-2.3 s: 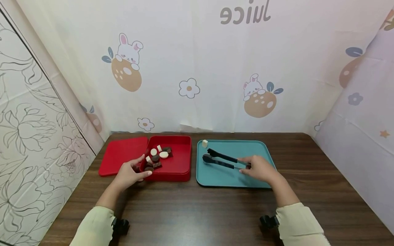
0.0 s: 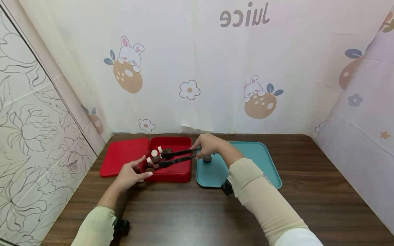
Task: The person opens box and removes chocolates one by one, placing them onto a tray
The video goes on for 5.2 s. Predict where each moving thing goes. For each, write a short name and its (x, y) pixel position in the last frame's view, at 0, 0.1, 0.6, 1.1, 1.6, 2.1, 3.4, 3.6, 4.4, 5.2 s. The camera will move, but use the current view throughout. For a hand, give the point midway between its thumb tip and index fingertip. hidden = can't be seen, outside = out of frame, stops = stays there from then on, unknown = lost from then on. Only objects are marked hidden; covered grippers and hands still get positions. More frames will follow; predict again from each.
black tongs: (178, 157) (178, 157) (175, 159) (173, 160) (174, 160) (178, 157) (208, 154) (213, 156) (228, 168) (233, 173)
rectangular dark chocolate: (156, 166) (156, 166) (156, 166) (156, 166) (155, 165) (157, 162) (181, 157) (186, 160) (201, 170) (207, 175)
right hand: (199, 155) (198, 156) (195, 157) (193, 158) (195, 158) (199, 156) (229, 155) (233, 158) (249, 169) (253, 174)

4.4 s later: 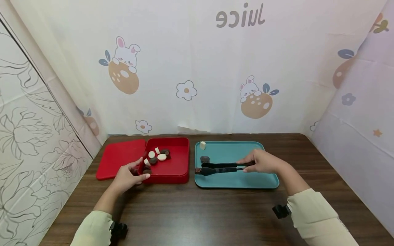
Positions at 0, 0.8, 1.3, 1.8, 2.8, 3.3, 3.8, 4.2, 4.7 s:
black tongs: (226, 167) (231, 173) (226, 167) (215, 163) (183, 158) (175, 162) (168, 166) (166, 168) (162, 168)
rectangular dark chocolate: (199, 171) (205, 176) stops
right hand: (246, 169) (251, 174) (246, 171) (235, 166) (203, 158) (195, 160) (187, 165) (185, 166) (181, 168)

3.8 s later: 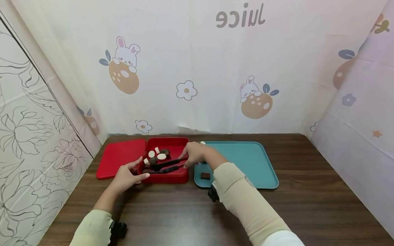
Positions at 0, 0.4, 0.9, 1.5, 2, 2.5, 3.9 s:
black tongs: (168, 166) (166, 167) (162, 168) (167, 166) (172, 163) (180, 161) (222, 155)
rounded brown chocolate: (146, 172) (146, 172) (145, 171) (148, 170) (153, 167) (156, 164) (198, 148)
right hand: (187, 165) (185, 166) (181, 167) (187, 164) (195, 163) (201, 162) (241, 162)

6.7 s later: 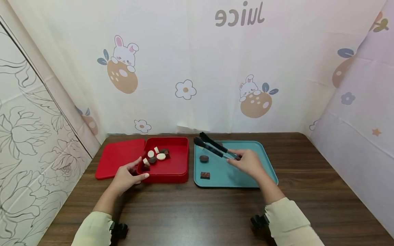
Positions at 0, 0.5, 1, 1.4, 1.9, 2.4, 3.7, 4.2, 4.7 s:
black tongs: (217, 148) (202, 150) (192, 150) (185, 151) (183, 150) (181, 149) (185, 148) (189, 147) (198, 147)
small square dark chocolate: (166, 152) (166, 152) (166, 152) (166, 152) (166, 152) (165, 152) (167, 149) (170, 147) (175, 145)
right hand: (233, 156) (220, 155) (209, 152) (204, 151) (202, 148) (199, 150) (204, 149) (209, 150) (217, 151)

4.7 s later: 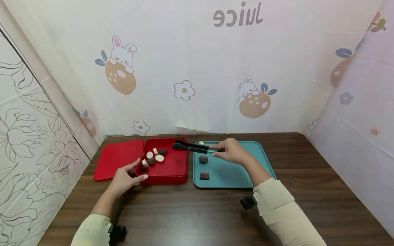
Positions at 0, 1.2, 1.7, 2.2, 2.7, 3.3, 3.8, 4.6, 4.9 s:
black tongs: (197, 148) (232, 153) (243, 159) (245, 162) (244, 160) (240, 158) (226, 156) (204, 158) (197, 154)
small square dark chocolate: (174, 146) (205, 146) (218, 152) (222, 157) stops
right hand: (216, 152) (251, 161) (263, 166) (266, 168) (263, 167) (259, 166) (247, 165) (223, 163) (216, 158)

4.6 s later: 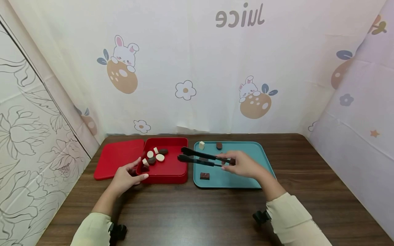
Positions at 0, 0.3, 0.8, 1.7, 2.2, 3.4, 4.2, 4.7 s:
black tongs: (205, 158) (198, 154) (184, 154) (166, 161) (161, 163) (166, 161) (178, 159) (189, 159)
oblong brown chocolate: (145, 167) (145, 167) (145, 167) (145, 167) (145, 167) (146, 166) (152, 163) (162, 159)
right hand: (224, 163) (217, 158) (204, 155) (186, 158) (181, 160) (187, 160) (198, 159) (209, 160)

